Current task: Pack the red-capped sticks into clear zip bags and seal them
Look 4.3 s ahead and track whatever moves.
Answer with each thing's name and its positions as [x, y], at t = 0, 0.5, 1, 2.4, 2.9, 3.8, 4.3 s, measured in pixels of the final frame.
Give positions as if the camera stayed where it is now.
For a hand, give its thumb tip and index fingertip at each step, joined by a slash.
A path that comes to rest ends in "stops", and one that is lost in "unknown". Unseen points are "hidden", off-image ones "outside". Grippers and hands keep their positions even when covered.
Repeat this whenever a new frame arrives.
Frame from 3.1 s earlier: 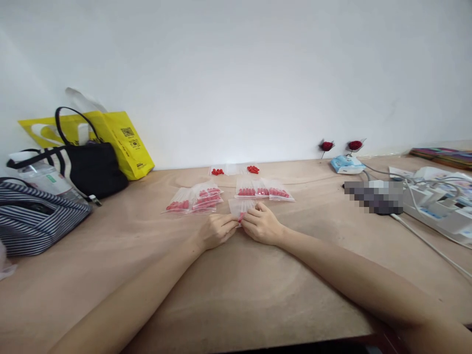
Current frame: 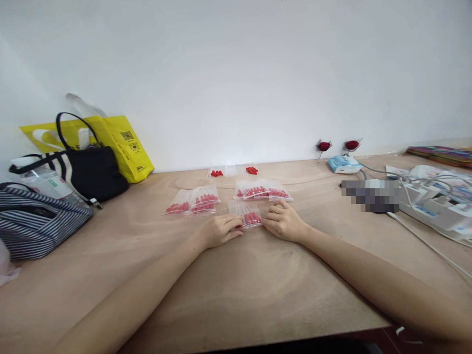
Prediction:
clear zip bag of red-capped sticks: [246, 214] [247, 213] [242, 213] [242, 214] [243, 211] [232, 185] [229, 192]
left hand: [241, 231]/[244, 228] [233, 227]/[235, 229] [235, 226]/[237, 227] [231, 225]/[234, 227] [239, 226]/[243, 226] [225, 188]/[227, 189] [211, 207]/[212, 199]
right hand: [264, 222]/[264, 226] [264, 221]/[270, 228] [245, 224]/[247, 227] [274, 218]/[279, 221] [252, 223]/[253, 225] [259, 222]/[254, 222] [263, 219]/[261, 219]

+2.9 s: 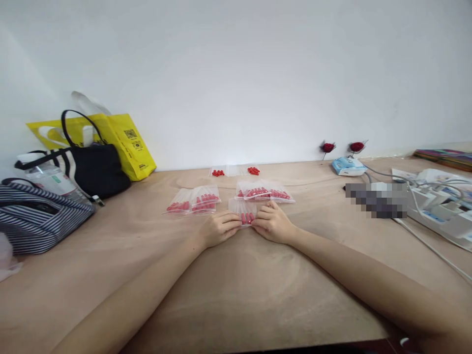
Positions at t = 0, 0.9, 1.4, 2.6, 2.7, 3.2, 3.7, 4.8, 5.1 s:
clear zip bag of red-capped sticks: [243, 212] [233, 184] [231, 193] stops
clear zip bag of red-capped sticks: [205, 197] [205, 197] [206, 196] [251, 218] [251, 217] [248, 218] [244, 214] [247, 216] [236, 230]
left hand: [239, 227]/[243, 227] [226, 188]/[228, 189] [211, 207]/[213, 198] [244, 232]/[244, 229] [240, 234]/[241, 229] [235, 231]/[236, 233] [237, 230]/[242, 230] [230, 213]/[229, 207] [231, 235]/[232, 222]
right hand: [252, 224]/[253, 226] [259, 224]/[254, 223] [263, 220]/[261, 220] [267, 228]/[268, 230] [268, 227]/[268, 230] [266, 226]/[271, 230] [240, 228]/[245, 231] [265, 229]/[267, 231] [260, 246]/[258, 244]

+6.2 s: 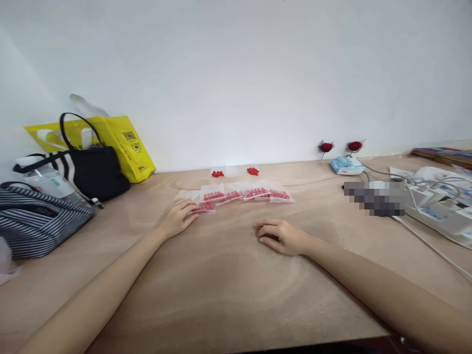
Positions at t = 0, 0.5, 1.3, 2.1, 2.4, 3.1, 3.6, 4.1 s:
clear zip bag of red-capped sticks: [204, 206] [227, 224] [248, 217] [248, 217] [248, 217] [248, 215] stops
left hand: [198, 215]/[199, 212] [224, 241]/[226, 244] [238, 233]/[242, 232] [237, 231]/[237, 233] [237, 230]/[237, 232] [243, 229]/[246, 231] [244, 228]/[248, 229] [235, 228]/[238, 228]
right hand: [262, 241]/[260, 242] [262, 238]/[259, 233] [266, 229]/[263, 228] [265, 226]/[270, 231] [265, 226]/[268, 230] [256, 226]/[257, 230] [248, 226]/[252, 230] [258, 224]/[258, 226]

